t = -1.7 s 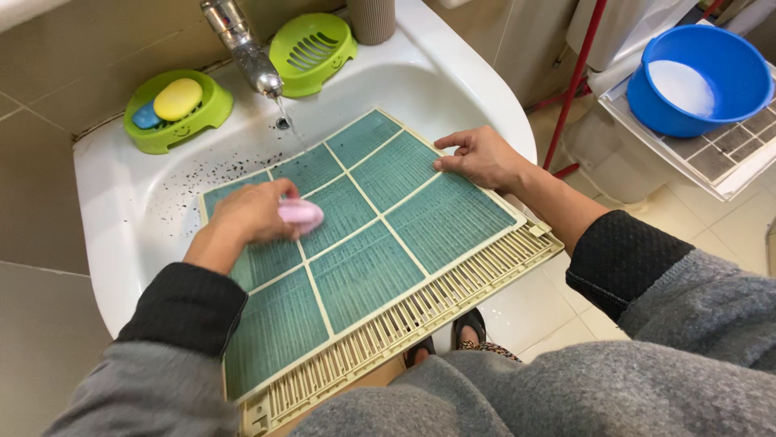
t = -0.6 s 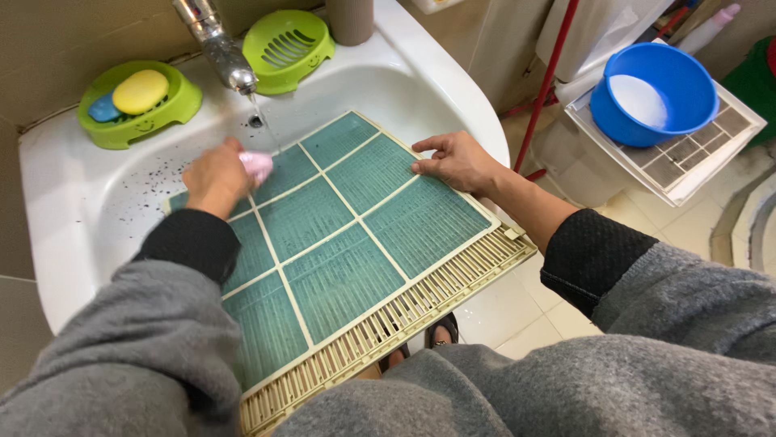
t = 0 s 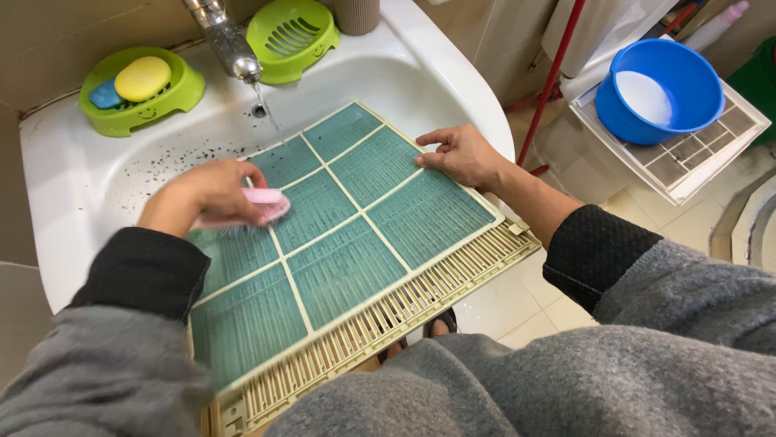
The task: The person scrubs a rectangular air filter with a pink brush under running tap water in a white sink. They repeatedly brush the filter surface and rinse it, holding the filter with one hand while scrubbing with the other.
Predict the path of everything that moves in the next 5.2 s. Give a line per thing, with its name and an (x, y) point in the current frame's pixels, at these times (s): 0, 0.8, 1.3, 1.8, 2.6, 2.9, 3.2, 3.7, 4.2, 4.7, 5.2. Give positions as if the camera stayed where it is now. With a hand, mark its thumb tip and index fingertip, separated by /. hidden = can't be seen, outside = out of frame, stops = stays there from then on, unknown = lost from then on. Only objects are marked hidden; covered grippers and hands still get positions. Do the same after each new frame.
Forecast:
pink scrub brush: (249, 208) (266, 169) (289, 131) (278, 139) (249, 133) (257, 132) (257, 132) (284, 139) (217, 148) (230, 143) (263, 120)
left hand: (263, 224)/(262, 190) (280, 171)/(274, 150) (302, 145)/(290, 120) (286, 147)/(283, 153) (268, 133)/(263, 131) (282, 125)/(265, 135) (282, 122)/(271, 135) (285, 147)/(278, 144) (250, 137)/(233, 141) (243, 156)/(239, 141) (274, 133)/(259, 122)

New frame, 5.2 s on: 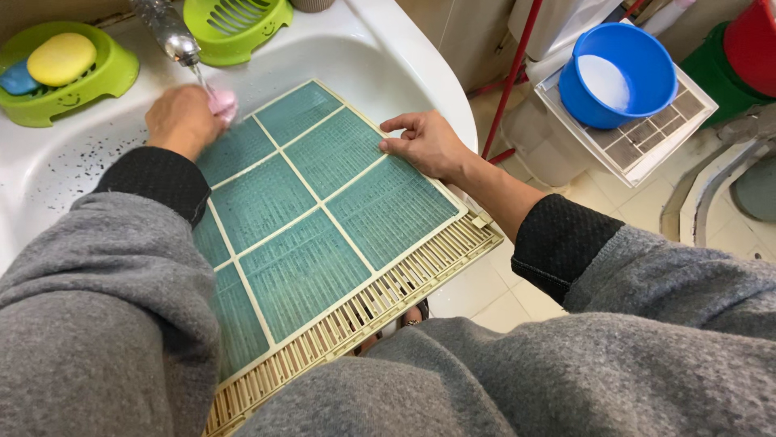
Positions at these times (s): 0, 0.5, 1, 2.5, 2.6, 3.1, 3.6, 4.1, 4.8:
pink scrub brush: (215, 107) (211, 133) (209, 121) (198, 122) (226, 131) (241, 136) (173, 139) (171, 136) (178, 141)
left hand: (228, 122)/(210, 109) (229, 151)/(217, 132) (223, 140)/(221, 129) (217, 134)/(198, 113) (242, 153)/(225, 124) (245, 142)/(229, 122) (190, 129)/(172, 126) (201, 126)/(178, 119) (201, 135)/(183, 135)

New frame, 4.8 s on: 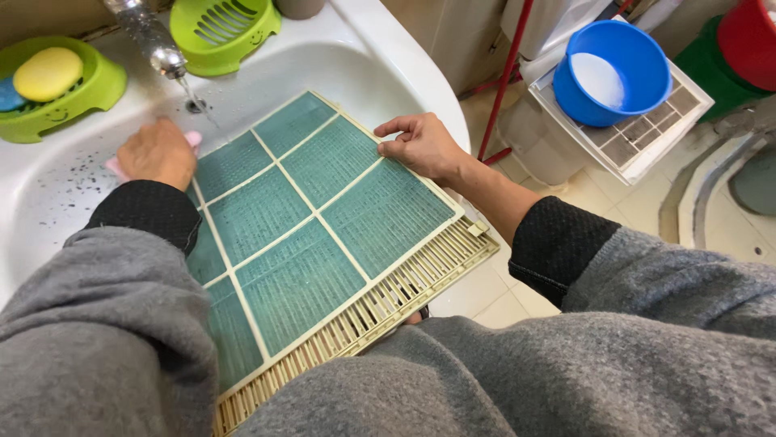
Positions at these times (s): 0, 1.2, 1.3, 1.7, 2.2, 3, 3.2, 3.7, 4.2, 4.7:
pink scrub brush: (170, 148) (178, 169) (188, 191) (172, 147) (203, 145) (214, 131) (231, 155) (219, 153) (227, 234) (243, 226)
left hand: (193, 141)/(174, 141) (191, 189)/(189, 162) (196, 211)/(198, 179) (189, 164)/(172, 146) (214, 103)/(215, 119) (234, 154)/(217, 123) (232, 171)/(219, 138) (225, 169)/(212, 135) (237, 252)/(240, 207) (242, 251)/(242, 201)

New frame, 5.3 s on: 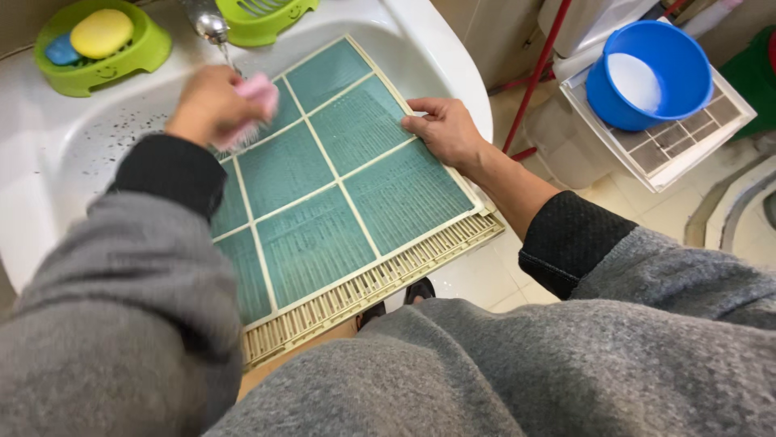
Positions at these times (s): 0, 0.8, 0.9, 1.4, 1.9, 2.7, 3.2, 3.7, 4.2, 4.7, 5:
pink scrub brush: (247, 107) (286, 155) (277, 126) (266, 127) (244, 151) (244, 172) (221, 118) (222, 162) (219, 175) (237, 150) (246, 183)
left hand: (266, 117)/(243, 95) (307, 169)/(290, 137) (298, 143)/(276, 107) (282, 145)/(270, 109) (260, 172)/(247, 130) (259, 191)/(245, 149) (239, 133)/(217, 102) (243, 169)/(233, 144) (232, 186)/(222, 168) (251, 175)/(247, 150) (256, 203)/(255, 176)
right hand: (403, 120)/(400, 109) (401, 119)/(396, 110) (402, 120)/(396, 111) (401, 123)/(397, 114) (400, 124)/(396, 117) (401, 126)/(397, 120) stops

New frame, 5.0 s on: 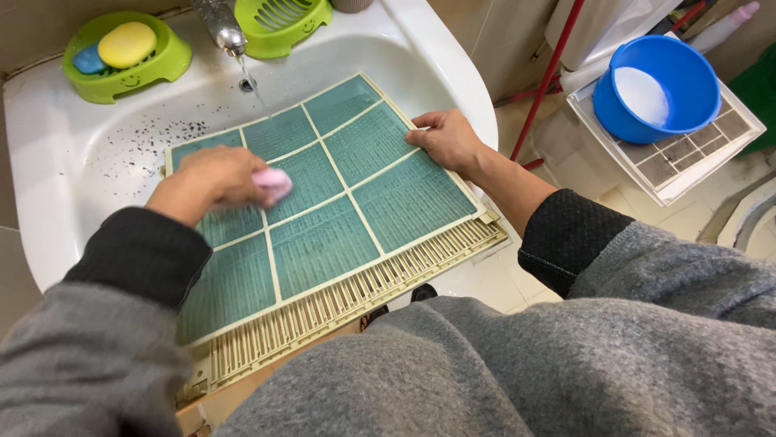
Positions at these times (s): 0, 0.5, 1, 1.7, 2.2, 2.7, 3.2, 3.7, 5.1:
pink scrub brush: (259, 186) (246, 159) (249, 140) (286, 123) (258, 103) (286, 112) (264, 163) (264, 158) (258, 106)
green mesh air filter: (308, 209) (310, 209) (331, 208) (328, 209) (321, 210) (323, 207) (324, 206) (324, 204) (318, 206)
left hand: (269, 206)/(268, 180) (259, 178)/(248, 169) (252, 140)/(246, 134) (289, 133)/(283, 121) (278, 104)/(264, 109) (291, 120)/(275, 108) (273, 175)/(277, 154) (268, 182)/(266, 153) (266, 125)/(257, 109)
right hand: (409, 136)/(407, 132) (410, 134)/(409, 130) (434, 126)/(432, 121) (433, 131)/(429, 128) (430, 133)/(428, 129) (430, 131)/(427, 127) (430, 134)/(429, 130) (430, 136)/(430, 132) (422, 137)/(425, 129)

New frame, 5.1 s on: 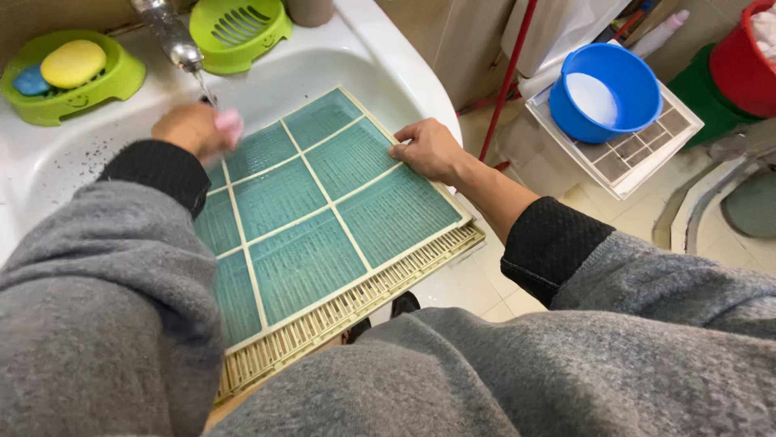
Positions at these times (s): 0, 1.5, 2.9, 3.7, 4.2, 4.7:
pink scrub brush: (222, 126) (210, 120) (246, 203) (237, 192) (239, 167) (231, 125)
left hand: (232, 144)/(221, 128) (238, 134)/(226, 127) (263, 210)/(261, 188) (251, 202)/(243, 186) (248, 191)/(234, 170) (244, 138)/(229, 127)
right hand: (392, 152)/(394, 142) (394, 149)/(395, 141) (391, 156)/(395, 148) (280, 243)/(286, 197) stops

